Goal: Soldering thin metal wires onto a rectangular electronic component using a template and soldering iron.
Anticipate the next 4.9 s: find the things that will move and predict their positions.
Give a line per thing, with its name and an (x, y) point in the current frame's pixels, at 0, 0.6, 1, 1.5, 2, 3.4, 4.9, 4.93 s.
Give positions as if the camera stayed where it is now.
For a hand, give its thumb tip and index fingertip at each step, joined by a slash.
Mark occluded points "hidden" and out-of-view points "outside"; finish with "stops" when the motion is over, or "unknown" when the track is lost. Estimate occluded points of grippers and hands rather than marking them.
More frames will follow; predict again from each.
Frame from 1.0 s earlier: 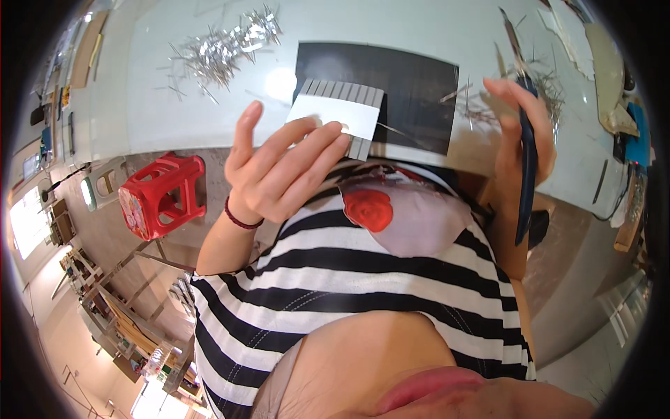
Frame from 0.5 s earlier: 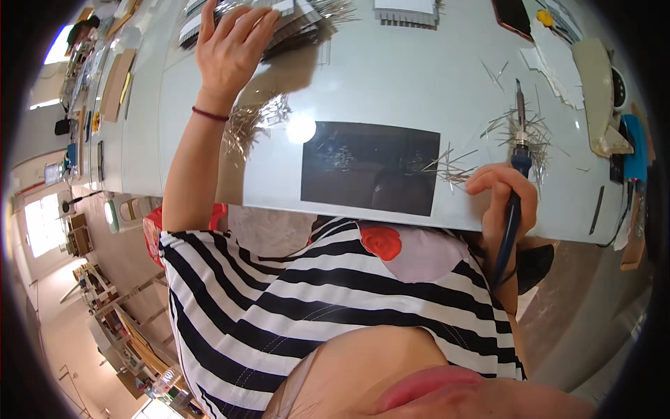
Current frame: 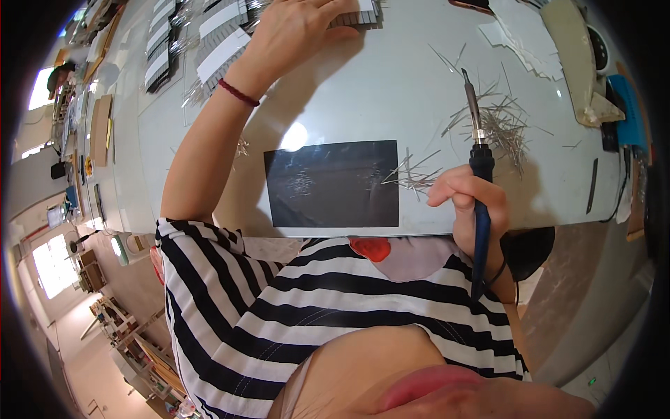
blue soldering iron: (482, 178) (447, 158) (432, 159) (463, 156) (491, 156) (490, 196) (576, 242) (585, 242)
gray cell strips with white band: (354, 8) (335, 153) (339, 175) (346, 169) (345, 167) (355, 159) stops
left hand: (348, 32)/(350, 6) (324, 171)/(337, 152) (361, 234)/(357, 182) (369, 224)/(359, 178) (369, 220)/(356, 178) (370, 219)/(354, 182) (375, 208)/(367, 170) (375, 208)/(366, 169)
right hand: (442, 190)/(449, 179) (408, 177)/(408, 153) (402, 161)/(399, 137) (426, 158)/(429, 140) (500, 161)/(499, 137) (496, 187)/(502, 190) (588, 240)/(587, 228) (587, 234)/(586, 224)

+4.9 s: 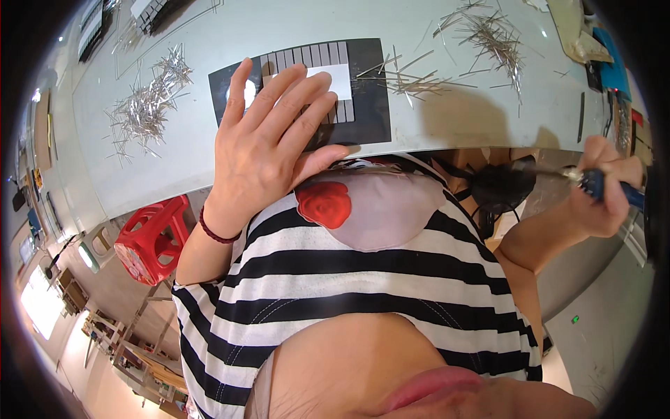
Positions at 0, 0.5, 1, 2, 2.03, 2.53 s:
blue soldering iron: (591, 183) (578, 136) (568, 147) (576, 194) (575, 191) (543, 115)
left hand: (340, 146)/(325, 98) (334, 144)/(322, 95) (315, 132)/(310, 92) (476, 219)/(492, 199) (476, 217)/(490, 197) (306, 122)/(312, 103)
right hand: (594, 175)/(591, 164) (585, 120)/(592, 123) (582, 145)/(577, 145) (599, 185)/(592, 188) (593, 183)/(590, 180) (561, 125)/(557, 109)

